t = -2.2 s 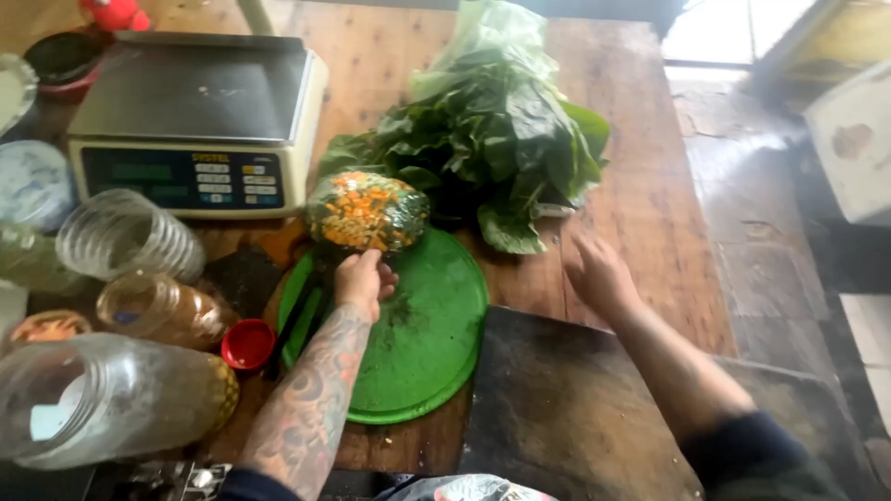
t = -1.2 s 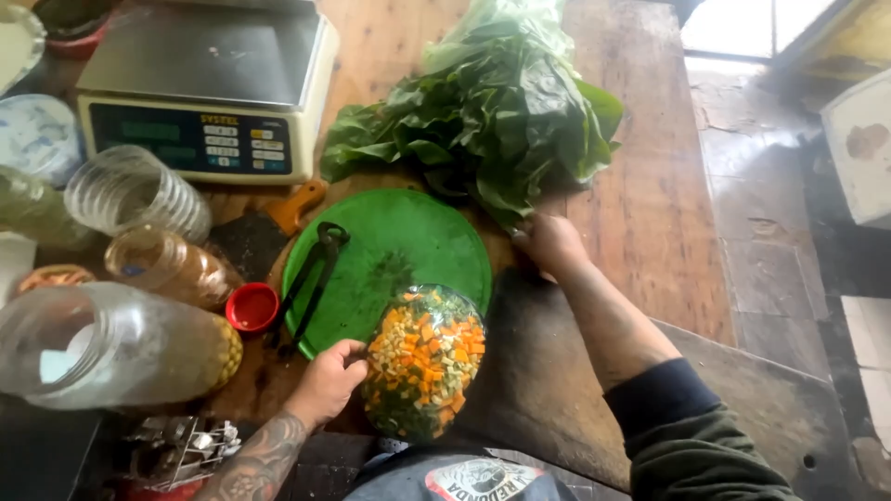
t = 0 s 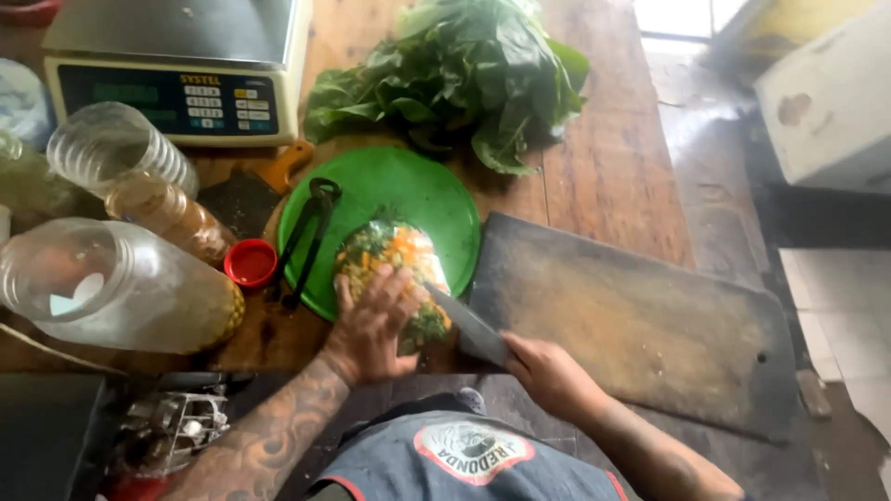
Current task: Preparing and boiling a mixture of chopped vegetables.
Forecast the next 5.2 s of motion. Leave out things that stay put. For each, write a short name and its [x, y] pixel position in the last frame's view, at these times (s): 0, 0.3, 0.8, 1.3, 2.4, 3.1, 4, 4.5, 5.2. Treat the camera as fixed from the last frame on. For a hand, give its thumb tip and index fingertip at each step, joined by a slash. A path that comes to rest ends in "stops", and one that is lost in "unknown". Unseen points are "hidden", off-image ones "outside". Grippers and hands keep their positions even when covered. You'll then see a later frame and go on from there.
black tray of chopped vegetables: [393, 278] [398, 283] [389, 270] [389, 264] [429, 247] [478, 280] [476, 295] [483, 344] [489, 309]
clear plastic wrap: [398, 270] [405, 275] [392, 270] [397, 273] [470, 265] [539, 287] [523, 283] [506, 298] [504, 249]
white-handled kitchen knife: [480, 334] [495, 318] [579, 325] [605, 335] stops
left hand: [416, 364]/[423, 295] [411, 364]/[420, 297] [377, 321]/[371, 236] [385, 299]/[361, 222] [458, 263]/[419, 202] [460, 334]/[467, 257] [445, 345]/[444, 273] [444, 393]/[484, 355] [465, 249]/[466, 245]
right hand: [509, 363]/[500, 340] [505, 339]/[502, 316] [590, 376]/[588, 353] [409, 307]/[422, 283] [472, 283]/[463, 280] [582, 285]/[563, 294] [561, 297]/[570, 304] [490, 229]/[491, 229] [514, 338]/[510, 302]

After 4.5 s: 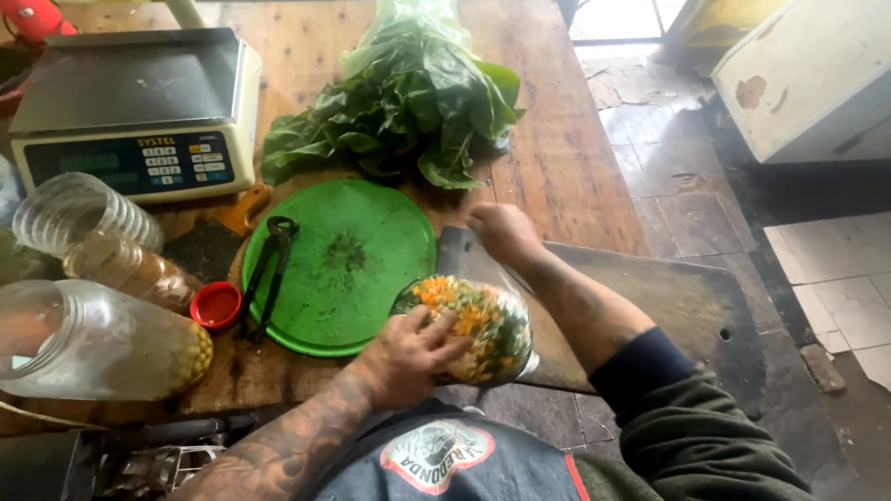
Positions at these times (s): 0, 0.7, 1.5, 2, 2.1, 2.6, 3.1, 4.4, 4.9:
black tray of chopped vegetables: [464, 328] [468, 288] [447, 321] [450, 316] [456, 319] [471, 313] [464, 254] [351, 268] [351, 268]
clear plastic wrap: [490, 285] [485, 236] [473, 249] [396, 263] [382, 250] [451, 182] [463, 297] [387, 270] [346, 310]
left hand: [428, 378]/[465, 339] [447, 241]/[450, 238] [461, 259]/[458, 265] [374, 227]/[381, 223] [359, 198]/[363, 192] [440, 179]/[458, 177] [441, 328]/[443, 325] [344, 246]/[341, 247] [293, 315]/[292, 319]
right hand: [468, 219]/[470, 220] [497, 323]/[489, 286] [453, 340]/[462, 282] [459, 329]/[471, 280] [459, 321]/[471, 278] [445, 283]/[440, 256] [485, 342]/[485, 316] [441, 321]/[453, 319] [407, 381]/[405, 371]

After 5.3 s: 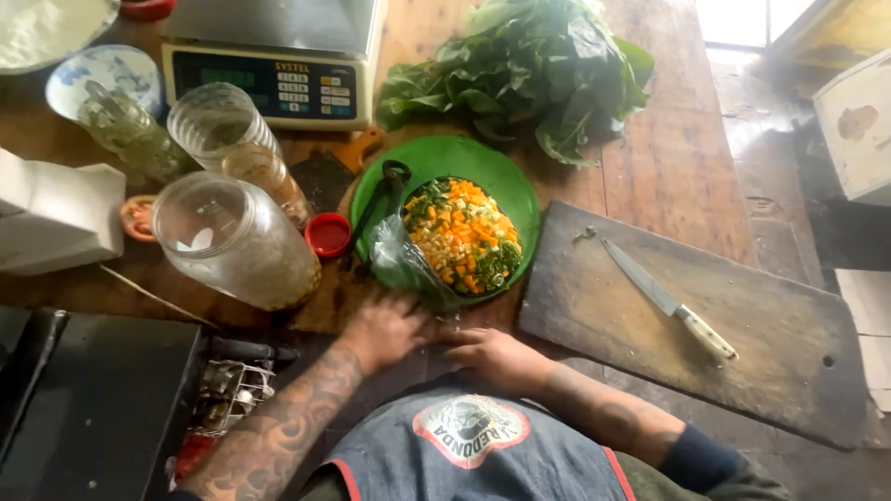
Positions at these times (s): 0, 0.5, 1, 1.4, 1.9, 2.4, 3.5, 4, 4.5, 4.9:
black tray of chopped vegetables: [461, 237] [461, 237] [461, 237] [461, 237] [461, 237] [461, 237] [461, 237] [461, 237] [423, 218] [419, 191]
clear plastic wrap: [406, 271] [367, 258] [342, 255] [342, 255] [342, 255] [342, 255] [342, 255] [361, 257] [353, 215] [345, 182]
left hand: [422, 340]/[424, 312] [397, 281]/[390, 275] [448, 268]/[460, 253] [428, 251]/[434, 250] [381, 235]/[406, 225] [454, 345]/[445, 331] [375, 222]/[380, 208] [427, 314]/[421, 313] [397, 286]/[389, 289] [368, 269]/[363, 274]
right hand: [462, 381]/[443, 362] [605, 347]/[600, 333] [596, 344]/[593, 329] [592, 349]/[590, 333] [591, 351]/[589, 333] [590, 347]/[588, 330] [589, 356]/[588, 339] [593, 360]/[592, 344] [601, 351]/[601, 336] [601, 345]/[602, 329]

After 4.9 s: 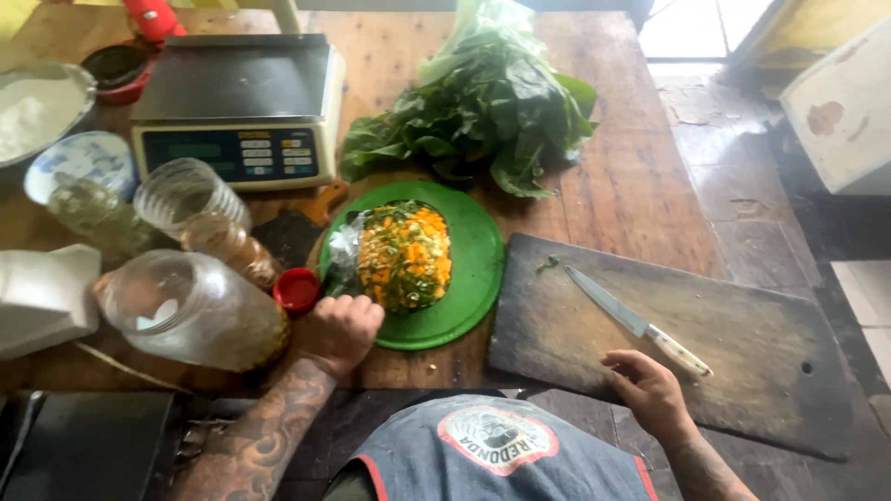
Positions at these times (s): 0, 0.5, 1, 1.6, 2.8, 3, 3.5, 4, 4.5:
left hand: [372, 318]/[368, 323] [416, 394]/[406, 394] [426, 382]/[421, 378] [543, 103]/[511, 83] [464, 411]/[477, 403] unknown
right hand: [608, 377]/[608, 360] [625, 368]/[624, 355] [652, 392]/[677, 354] [638, 384]/[654, 347] outside outside outside outside unknown

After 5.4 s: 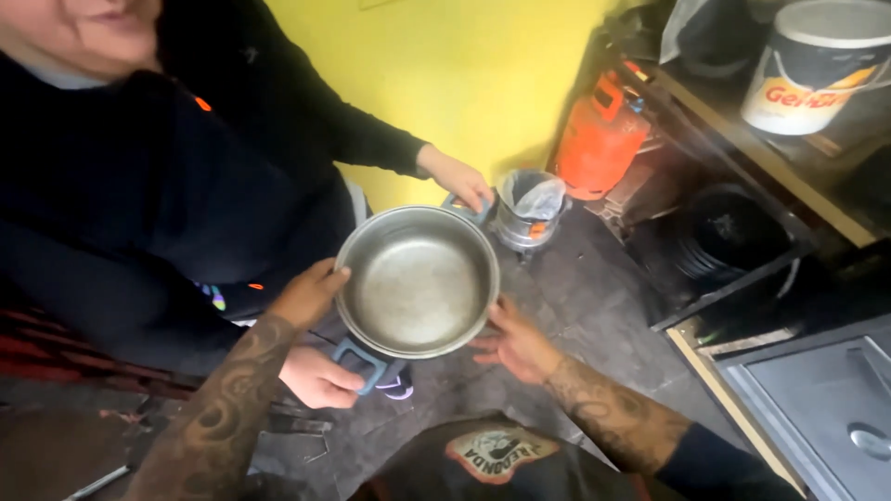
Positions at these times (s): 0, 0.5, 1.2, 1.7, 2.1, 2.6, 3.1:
steel pot with blue handles: [416, 283] [454, 292] [561, 323] [693, 409] outside outside outside
left hand: [348, 276]/[343, 270] [388, 299]/[397, 267] [474, 305]/[485, 269] [578, 337]/[606, 311] [746, 420]/[788, 402] outside outside
right hand: [492, 306]/[482, 295] [504, 329]/[508, 297] [612, 361]/[608, 338] outside/[764, 456] outside outside outside

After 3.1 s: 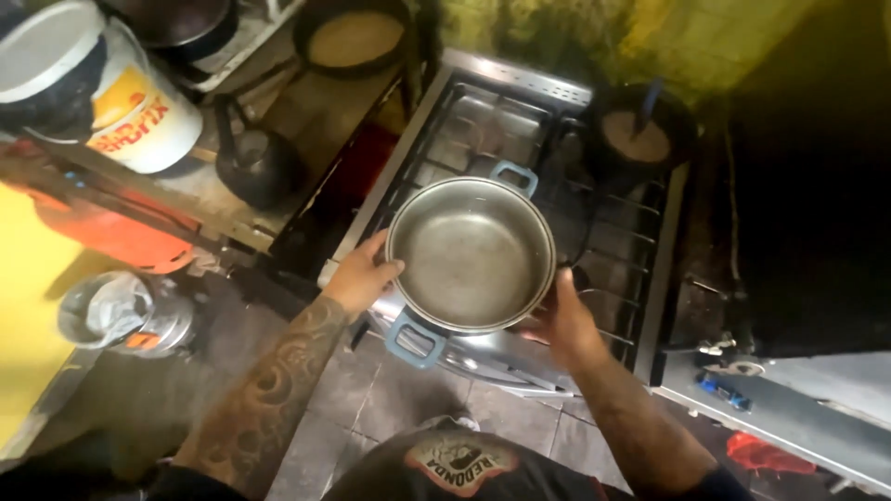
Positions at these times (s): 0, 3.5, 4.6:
steel pot with blue handles: [471, 255] [421, 257] [421, 257]
blue lighter: [724, 392] [456, 227] [406, 496]
left hand: [400, 263]/[393, 231] outside outside/[217, 494]
right hand: [568, 272]/[531, 272] [457, 241]/[448, 209] outside/[392, 456]

